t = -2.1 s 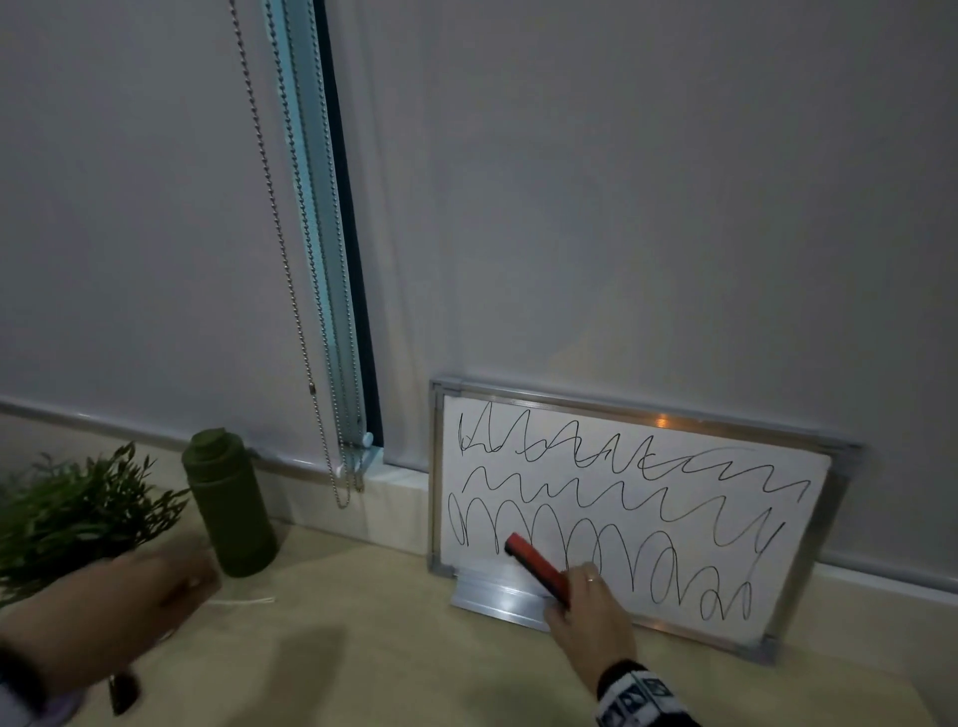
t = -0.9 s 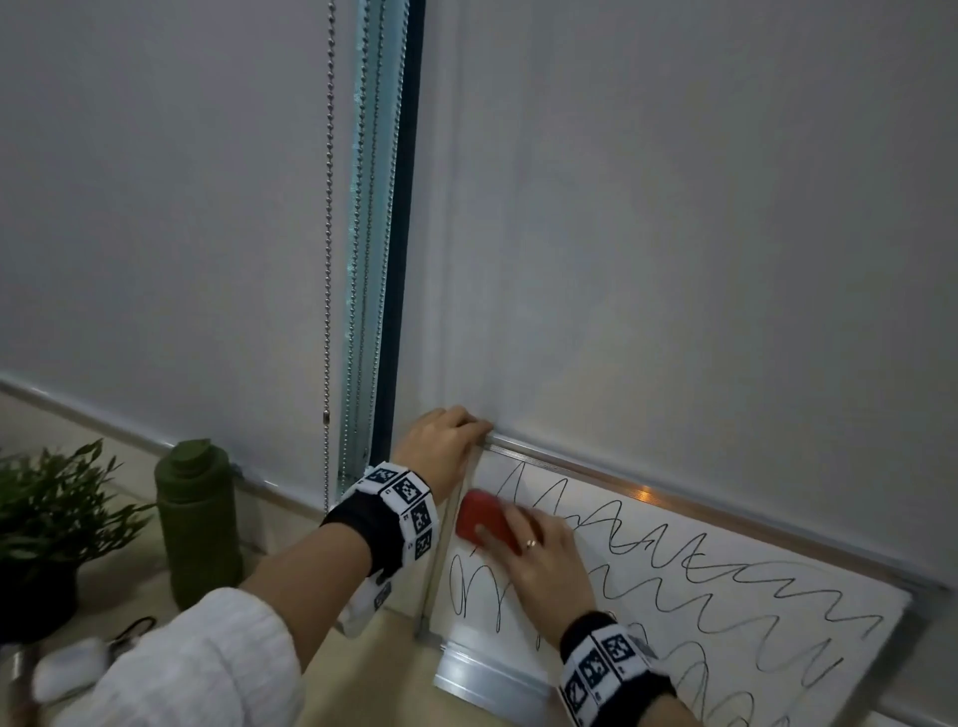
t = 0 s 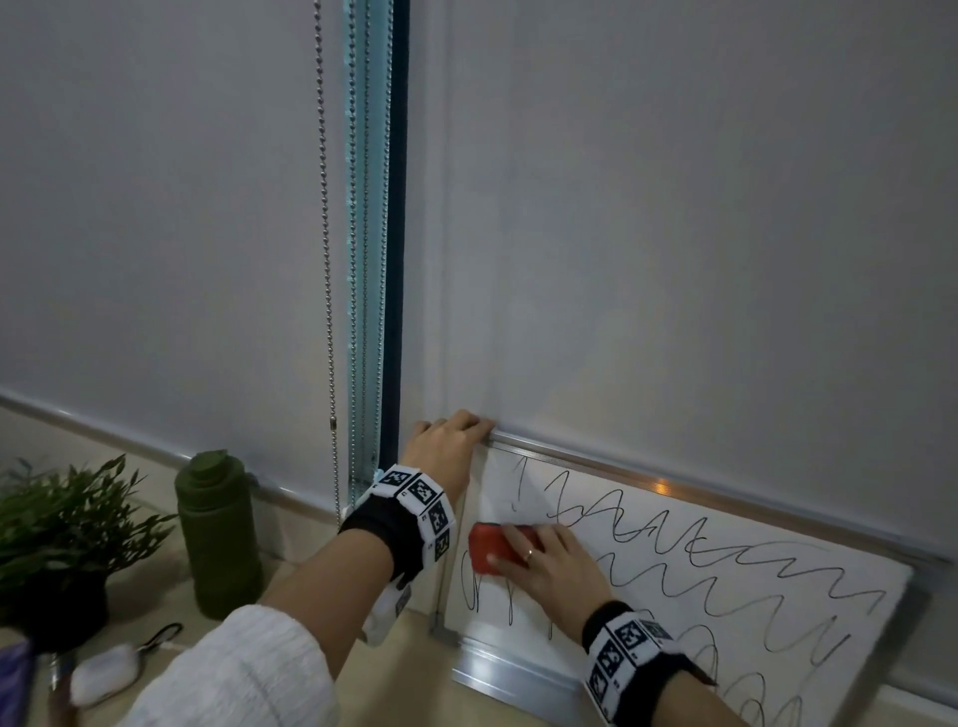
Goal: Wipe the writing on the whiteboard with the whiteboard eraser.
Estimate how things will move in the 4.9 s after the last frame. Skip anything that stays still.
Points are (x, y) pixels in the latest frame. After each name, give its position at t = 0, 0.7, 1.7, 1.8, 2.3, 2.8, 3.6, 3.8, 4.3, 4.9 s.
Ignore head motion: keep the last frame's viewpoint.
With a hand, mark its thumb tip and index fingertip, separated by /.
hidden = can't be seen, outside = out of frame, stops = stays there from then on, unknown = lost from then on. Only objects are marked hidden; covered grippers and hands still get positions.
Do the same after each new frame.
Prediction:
red whiteboard eraser: (513, 550) (530, 522) (583, 513) (570, 552) (587, 576) (623, 531) (656, 523) (619, 615) (608, 546) (546, 550)
right hand: (539, 610)/(495, 570) (542, 571)/(514, 525) (583, 564)/(574, 505) (582, 608)/(551, 554) (615, 626)/(570, 583) (611, 570)/(603, 529) (652, 564)/(644, 516) (647, 665)/(597, 618) (606, 598)/(601, 528) (549, 577)/(526, 533)

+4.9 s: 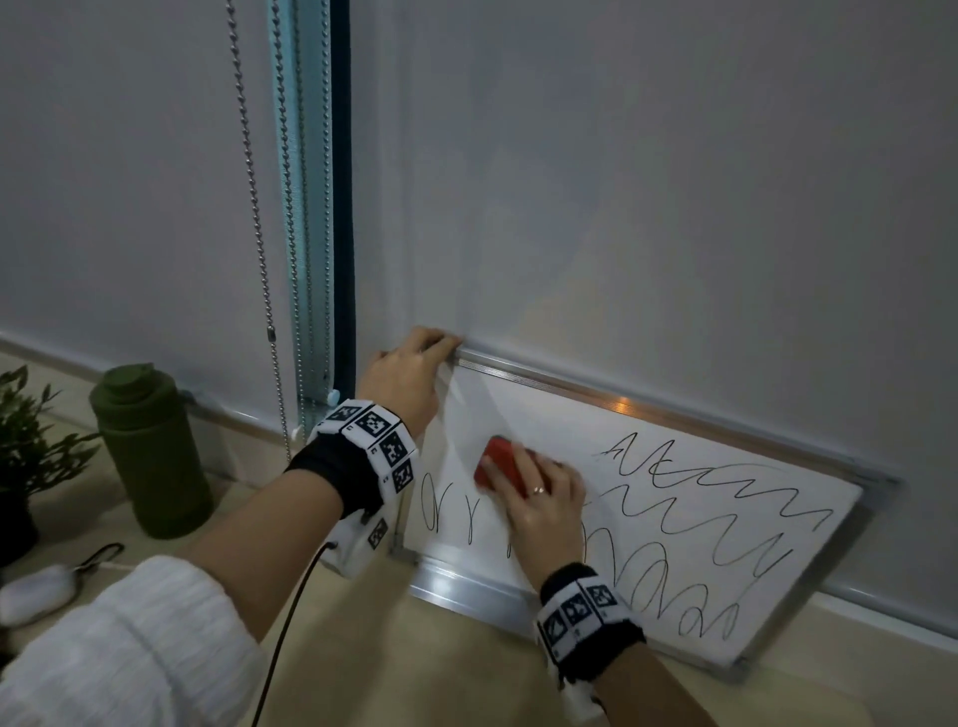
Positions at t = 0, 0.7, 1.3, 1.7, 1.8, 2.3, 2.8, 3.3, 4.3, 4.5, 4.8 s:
red whiteboard eraser: (512, 472) (476, 541) (472, 481) (474, 427) (462, 436) (485, 437) (526, 472) (529, 543) (607, 478) (609, 480) (624, 466)
left hand: (425, 373)/(458, 334) (432, 369)/(459, 335) (435, 370)/(462, 334) (439, 362)/(463, 332) (443, 358)/(462, 333) (438, 366)/(460, 337) stops
right hand: (514, 498)/(492, 456) (484, 576)/(445, 533) (485, 511)/(446, 470) (469, 463)/(457, 410) (464, 475)/(446, 422) (480, 465)/(471, 420) (529, 495)/(512, 457) (527, 568)/(500, 542) (602, 494)/(604, 458) (617, 489)/(594, 460) (631, 482)/(611, 447)

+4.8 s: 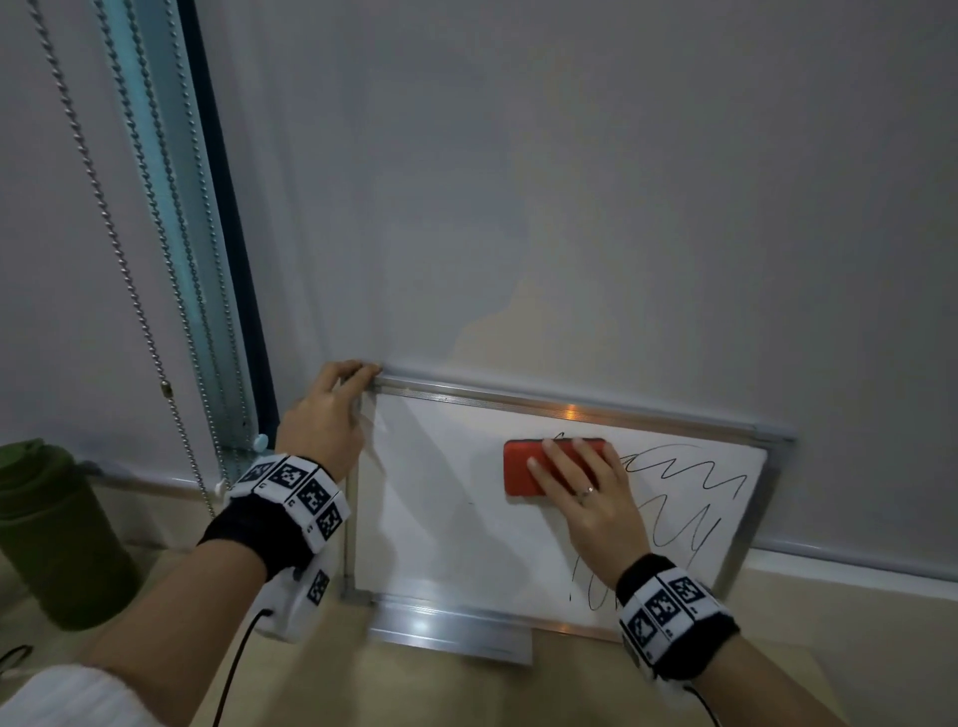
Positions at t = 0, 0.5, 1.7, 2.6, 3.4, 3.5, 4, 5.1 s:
red whiteboard eraser: (555, 468) (563, 453) (563, 524) (606, 493) (584, 616) (584, 610) (607, 620) (663, 470)
left hand: (353, 403)/(375, 365) (355, 404)/(379, 366) (366, 433)/(383, 374) (367, 412)/(375, 369) (376, 399)/(382, 376) (371, 416)/(379, 377) (355, 426)/(370, 370) (354, 431)/(368, 374)
right hand: (565, 482)/(539, 451) (578, 464)/(555, 432) (575, 537)/(548, 513) (603, 513)/(618, 463) (603, 633)/(573, 597) (602, 621)/(573, 593) (625, 628)/(607, 601) (677, 491)/(663, 446)

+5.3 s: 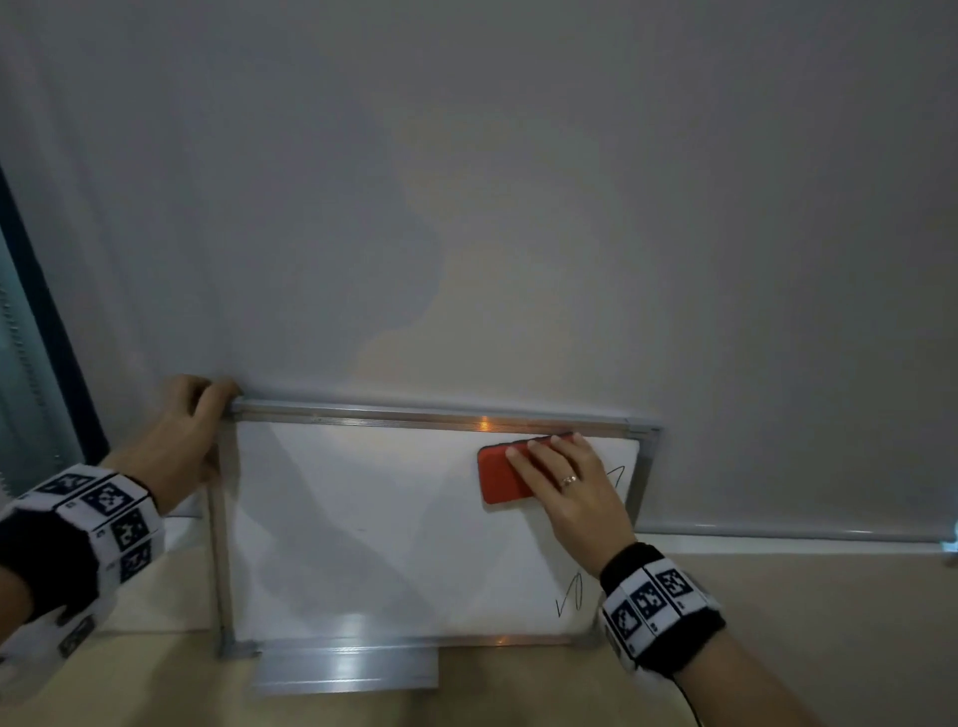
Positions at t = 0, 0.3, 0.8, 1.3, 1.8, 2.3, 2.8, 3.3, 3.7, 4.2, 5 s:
red whiteboard eraser: (530, 469) (585, 465) (531, 462) (566, 569) (574, 533) (574, 527) (550, 617) (555, 590) (552, 591) (536, 622) (379, 664)
left hand: (247, 435)/(252, 412) (204, 465)/(231, 411) (195, 475)/(229, 414) (197, 475)/(230, 411) (196, 472)/(230, 409) (220, 441)/(235, 396) (205, 459)/(233, 401) (214, 455)/(234, 399) (206, 455)/(231, 404) (219, 453)/(238, 396) (227, 431)/(236, 399)
right hand: (547, 473)/(524, 441) (584, 483)/(592, 436) (538, 489)/(526, 437) (581, 631)/(556, 557) (587, 568)/(583, 513) (569, 573)/(592, 516) (570, 627)/(558, 605) (568, 605)/(559, 575) (569, 601)/(558, 576) (545, 597)/(534, 599) (394, 668)/(379, 650)

